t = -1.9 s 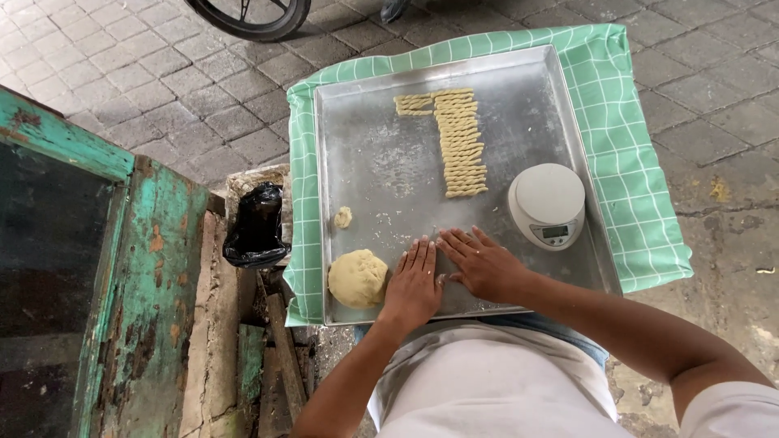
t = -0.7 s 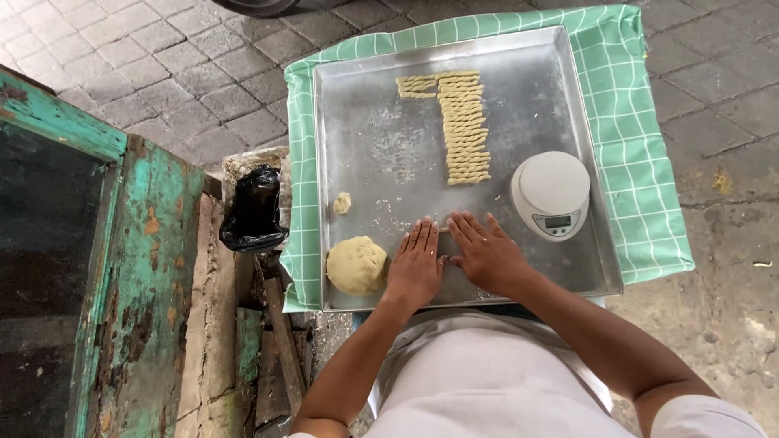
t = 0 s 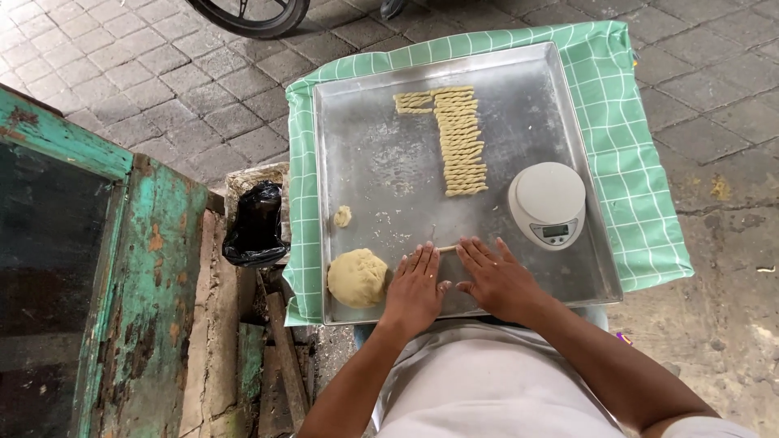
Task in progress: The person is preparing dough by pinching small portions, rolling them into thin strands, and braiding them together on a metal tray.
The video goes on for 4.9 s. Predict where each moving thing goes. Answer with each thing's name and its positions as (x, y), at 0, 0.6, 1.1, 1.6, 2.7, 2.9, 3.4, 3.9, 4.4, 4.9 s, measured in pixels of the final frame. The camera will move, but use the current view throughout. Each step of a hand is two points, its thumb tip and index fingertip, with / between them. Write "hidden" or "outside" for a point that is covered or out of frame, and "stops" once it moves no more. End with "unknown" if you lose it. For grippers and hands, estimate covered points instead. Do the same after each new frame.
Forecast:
right hand: (454, 285)/(457, 251) (456, 283)/(461, 250) (443, 281)/(446, 249) (447, 281)/(450, 249) (450, 274)/(454, 243) (450, 270)/(454, 239) (456, 270)/(460, 239) (463, 274)/(464, 243) (465, 276)/(469, 242) (467, 279)/(472, 246)

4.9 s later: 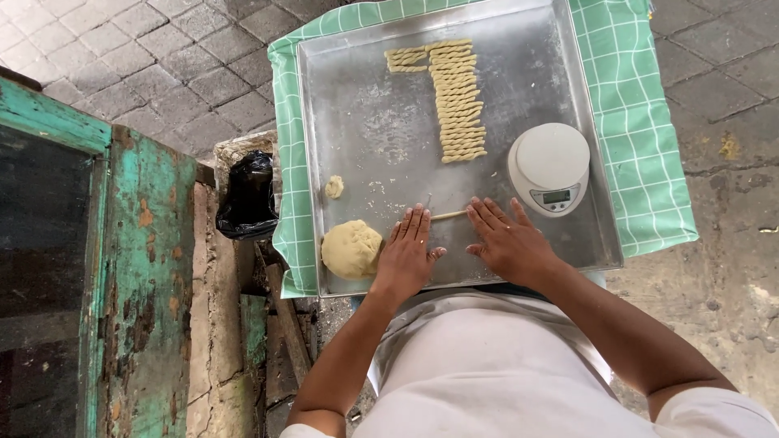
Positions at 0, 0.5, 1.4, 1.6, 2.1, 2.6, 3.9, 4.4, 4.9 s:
thin dough strand: (448, 215) (446, 208) (449, 210) (451, 215) (454, 214) (452, 214) (450, 227) (453, 229) (458, 230)
left hand: (446, 249)/(427, 213) (452, 244)/(439, 204) (450, 244)/(441, 208) (456, 252)/(442, 217) (457, 248)/(445, 215) (426, 232)/(416, 206) (450, 240)/(447, 217) (448, 237)/(452, 217) (451, 223)/(458, 215)
right hand: (464, 248)/(469, 212) (445, 238)/(450, 202) (451, 240)/(454, 209) (456, 251)/(458, 216) (459, 248)/(463, 215) (489, 216)/(482, 192) (462, 240)/(458, 238) (460, 243)/(458, 237) (470, 238)/(462, 234)

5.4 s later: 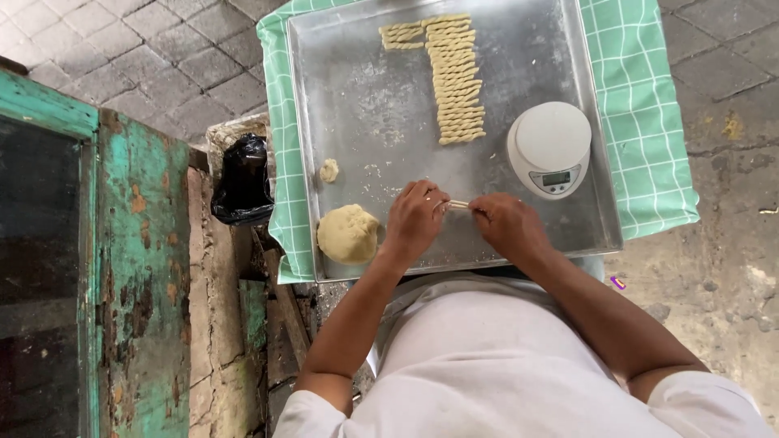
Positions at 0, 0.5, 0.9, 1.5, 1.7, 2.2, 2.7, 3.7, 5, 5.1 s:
thin dough strand: (458, 204) (455, 217) (457, 222) stops
left hand: (448, 202)/(445, 201) (443, 222)/(442, 211) (443, 227)/(444, 222) (442, 233)/(440, 229) (439, 231)/(439, 227) (440, 224)/(437, 223) (440, 225)/(440, 225) (438, 232)/(438, 231) stops
right hand: (476, 213)/(471, 208) (474, 218)/(473, 206) (471, 217)/(468, 212) (468, 228)/(470, 224) (467, 227)/(467, 224) (469, 218)/(465, 217) (470, 216)/(469, 217) (471, 213)/(468, 212) (466, 222)/(464, 220) (464, 224)/(463, 221)

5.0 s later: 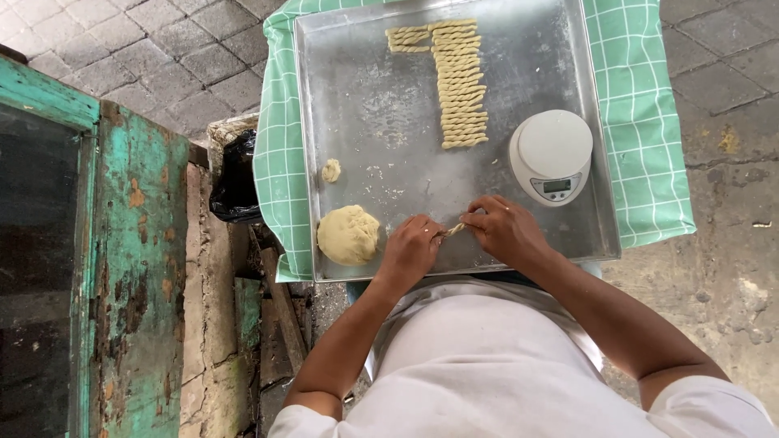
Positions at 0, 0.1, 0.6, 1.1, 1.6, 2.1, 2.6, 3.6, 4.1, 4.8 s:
thin dough strand: (453, 229) (454, 229) (435, 143) (412, 58) (409, 52) stops
small dough lump: (330, 170) (330, 170) (330, 170) hidden hidden hidden hidden (343, 166) (453, 235) (460, 227)
left hand: (439, 238)/(442, 234) (439, 236)/(442, 234) (419, 147)/(420, 148) (399, 66)/(401, 63) (392, 55)/(394, 54) (386, 55)/(389, 57) (365, 63)/(361, 43) (343, 171)/(344, 166) (456, 223)/(458, 233) (468, 231)/(465, 222)
right hand: (466, 226)/(464, 223) (464, 227)/(463, 224) (447, 141)/(452, 139) (422, 57)/(428, 61) (433, 48)/(428, 55) (435, 43)/(432, 52) (448, 40)/(431, 37) (473, 250)/(464, 239) (460, 248)/(460, 231) (475, 225)/(474, 218)

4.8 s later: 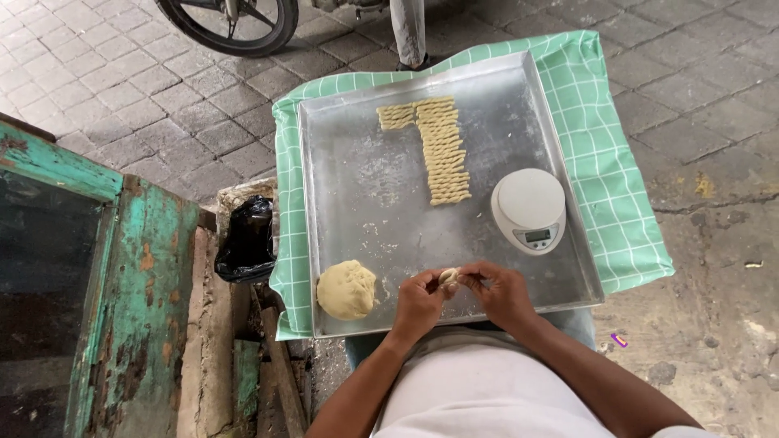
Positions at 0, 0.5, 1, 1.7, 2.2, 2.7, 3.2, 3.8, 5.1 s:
left hand: (456, 282)/(453, 273) (448, 278)/(450, 286) (442, 271)/(448, 281) (447, 272)/(437, 263) (461, 286)/(454, 276) (448, 275)/(449, 278) (455, 279)/(440, 251) (444, 274)/(434, 270) (446, 276)/(446, 275)
right hand: (462, 275)/(461, 269) (457, 283)/(456, 276) (452, 288)/(452, 275) (461, 278)/(466, 273) (456, 273)/(460, 274) (453, 280)/(452, 269) (462, 267)/(456, 265) (464, 269)/(459, 275) (451, 282)/(450, 272)

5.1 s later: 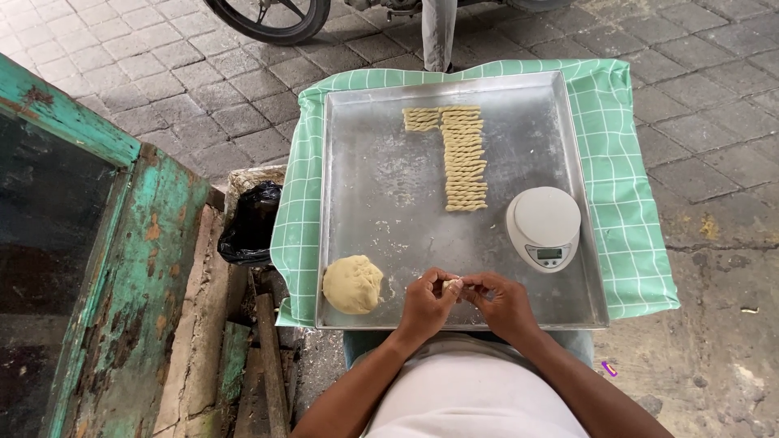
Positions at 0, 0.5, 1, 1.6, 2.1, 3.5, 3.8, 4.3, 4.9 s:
left hand: (457, 282)/(456, 282) (457, 282)/(456, 281) (457, 283)/(456, 281) (457, 282)/(456, 282) (472, 294)/(467, 269) (466, 287)/(469, 264) (466, 285)/(467, 279) (463, 283)/(464, 284) (456, 280)/(458, 276)
right hand: (461, 289)/(460, 280) (460, 291)/(460, 281) (460, 292)/(461, 282) (461, 291)/(460, 282) (473, 278)/(473, 271) (470, 289)/(471, 283) stops

